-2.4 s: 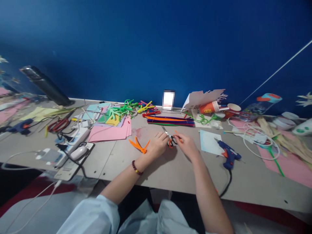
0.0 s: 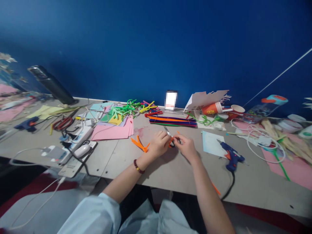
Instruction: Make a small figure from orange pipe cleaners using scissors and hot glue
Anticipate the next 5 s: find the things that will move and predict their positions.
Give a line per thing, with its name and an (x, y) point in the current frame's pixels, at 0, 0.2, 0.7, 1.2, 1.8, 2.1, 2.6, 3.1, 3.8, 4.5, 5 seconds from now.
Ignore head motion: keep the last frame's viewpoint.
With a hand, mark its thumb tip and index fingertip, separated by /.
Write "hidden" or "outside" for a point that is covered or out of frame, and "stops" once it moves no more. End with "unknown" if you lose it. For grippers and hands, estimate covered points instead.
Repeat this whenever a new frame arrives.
twisted orange pipe cleaner figure: (145, 150) (145, 150) (145, 148) (145, 148) (142, 147) (142, 147) (149, 151) (165, 130) (168, 125) (165, 129) (165, 131)
left hand: (170, 139)/(170, 140) (170, 138)/(170, 140) (170, 139)/(172, 141) (168, 140)/(172, 143) (166, 136)/(168, 136) (166, 135)/(168, 135) (175, 152)/(180, 152) (175, 151)/(179, 148) (168, 127)/(169, 129) (164, 129)/(167, 131) (164, 130)/(165, 132)
right hand: (175, 139)/(172, 139) (174, 139)/(172, 139) (175, 137)/(175, 142) (173, 141)/(178, 146) (182, 134)/(184, 142) (182, 134)/(184, 141) unknown

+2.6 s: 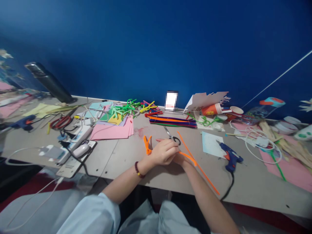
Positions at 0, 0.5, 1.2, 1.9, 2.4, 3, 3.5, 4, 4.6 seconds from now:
twisted orange pipe cleaner figure: (149, 151) (165, 131) (168, 126) (165, 129) (165, 131) (164, 129) (165, 130) stops
left hand: (176, 152)/(180, 152) (175, 151)/(179, 149) (168, 127)/(169, 129) (165, 129)/(167, 131) (165, 131)/(165, 132) (164, 128)/(165, 129) (164, 129)/(165, 131) (164, 129)/(165, 130) (163, 131)/(165, 133)

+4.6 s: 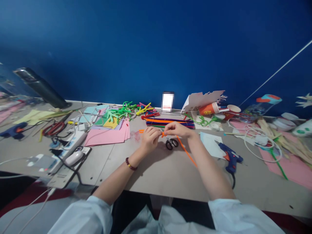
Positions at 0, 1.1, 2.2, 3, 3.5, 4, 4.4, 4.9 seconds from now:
twisted orange pipe cleaner figure: (163, 134) (158, 132) (157, 128) (157, 125) (159, 127) stops
left hand: (160, 134)/(162, 136) (159, 131)/(160, 131) stops
right hand: (164, 134)/(165, 136) (160, 129)/(161, 131) (159, 126)/(158, 125) (160, 125)/(158, 126) (161, 126)/(161, 129) (162, 125)/(162, 126) (162, 126)/(160, 125) (162, 126)/(159, 127)

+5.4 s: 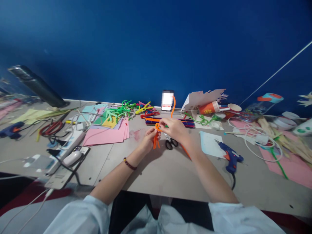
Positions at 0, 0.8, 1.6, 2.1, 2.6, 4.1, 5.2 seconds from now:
right hand: (162, 125)/(160, 126) (189, 115)/(187, 116) (163, 128)/(159, 129) (163, 127)/(163, 130) (163, 124)/(162, 127) (173, 121)/(171, 122) (161, 126)/(161, 128)

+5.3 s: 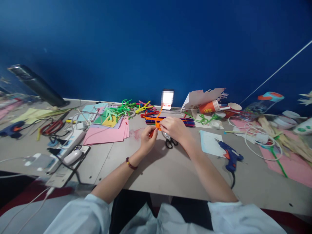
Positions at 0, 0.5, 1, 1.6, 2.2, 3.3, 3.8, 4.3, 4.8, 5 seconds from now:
right hand: (161, 125)/(162, 128) (162, 124)/(161, 127) (171, 123)/(169, 124) (164, 129)/(163, 132) (163, 128)/(164, 132) (157, 125)/(157, 126) stops

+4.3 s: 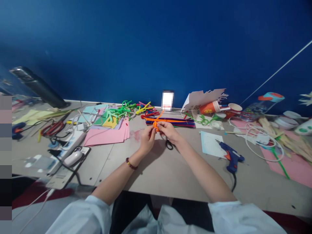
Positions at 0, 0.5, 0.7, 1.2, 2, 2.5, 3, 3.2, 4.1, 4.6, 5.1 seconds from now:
twisted orange pipe cleaner figure: (156, 125) (154, 124) (155, 125) (155, 127) (156, 127) (160, 128) (162, 131) (162, 132) (160, 128) stops
left hand: (156, 128)/(158, 131) (154, 126)/(156, 132) (155, 127)/(156, 133) (155, 125)/(156, 130) (157, 126)/(157, 131) (159, 129)/(161, 133) (162, 130)/(164, 133) (163, 131)/(165, 134) (159, 128)/(159, 135) (158, 127)/(160, 131) (158, 129)/(160, 130)
right hand: (156, 124)/(156, 128) (155, 126)/(154, 125) (156, 125)/(155, 126) (157, 123)/(158, 123) (158, 124)/(157, 125) (161, 123)/(160, 124) (163, 128)/(163, 129) (163, 129)/(163, 130) (162, 128)/(160, 125) (159, 124)/(156, 126) (164, 121)/(161, 123)

